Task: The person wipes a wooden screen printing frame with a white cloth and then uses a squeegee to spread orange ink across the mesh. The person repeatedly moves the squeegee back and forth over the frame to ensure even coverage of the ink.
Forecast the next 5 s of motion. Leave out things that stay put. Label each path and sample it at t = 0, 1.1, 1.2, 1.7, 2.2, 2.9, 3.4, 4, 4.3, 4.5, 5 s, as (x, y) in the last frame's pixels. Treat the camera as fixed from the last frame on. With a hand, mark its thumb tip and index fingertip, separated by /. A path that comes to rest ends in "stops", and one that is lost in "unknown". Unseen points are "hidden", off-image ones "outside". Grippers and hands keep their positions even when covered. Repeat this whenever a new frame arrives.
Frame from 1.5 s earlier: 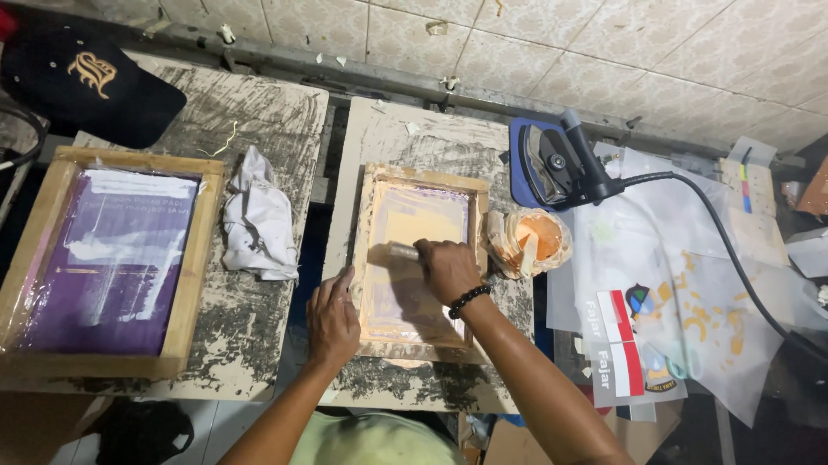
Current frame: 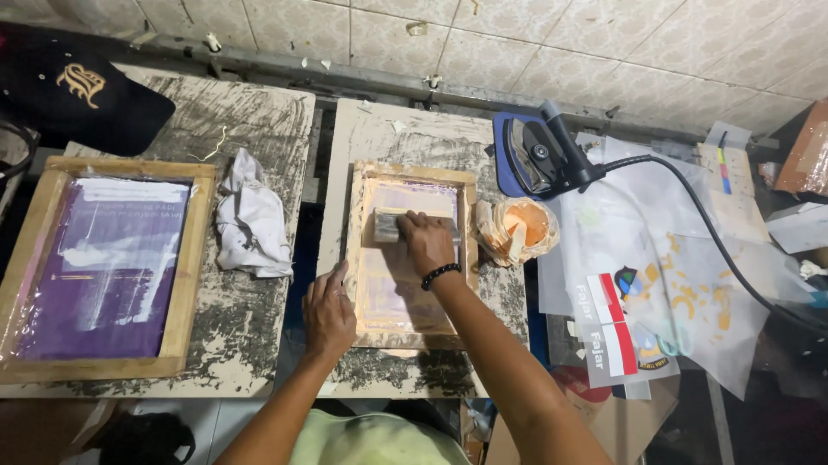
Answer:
metal-handled squeegee: (404, 227) (393, 263) (392, 280) (403, 234) (416, 193) (405, 275) (419, 285) (413, 263) (411, 235) (411, 224) (428, 205)
right hand: (407, 233)/(399, 224) (403, 267)/(399, 270) (407, 279)/(405, 283) (406, 244)/(399, 240) (421, 197)/(416, 194) (414, 284)/(413, 277) (416, 298)/(413, 281) (410, 275)/(406, 257) (410, 247)/(403, 226) (410, 237)/(404, 215) (425, 217)/(424, 195)

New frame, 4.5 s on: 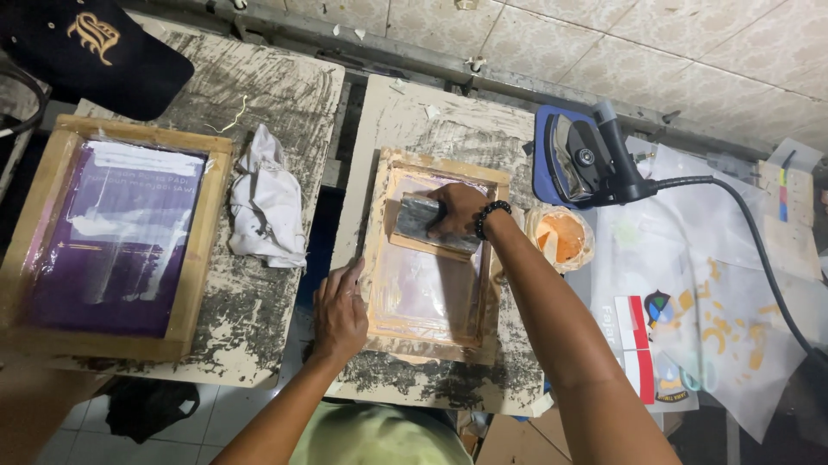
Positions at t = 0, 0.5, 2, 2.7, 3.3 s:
metal-handled squeegee: (432, 223) (453, 207) (424, 243) (441, 193) (464, 242)
right hand: (429, 237)/(426, 212) (449, 221)/(450, 195) (432, 247)/(428, 250) (449, 217)/(443, 208) (467, 259)/(473, 242)

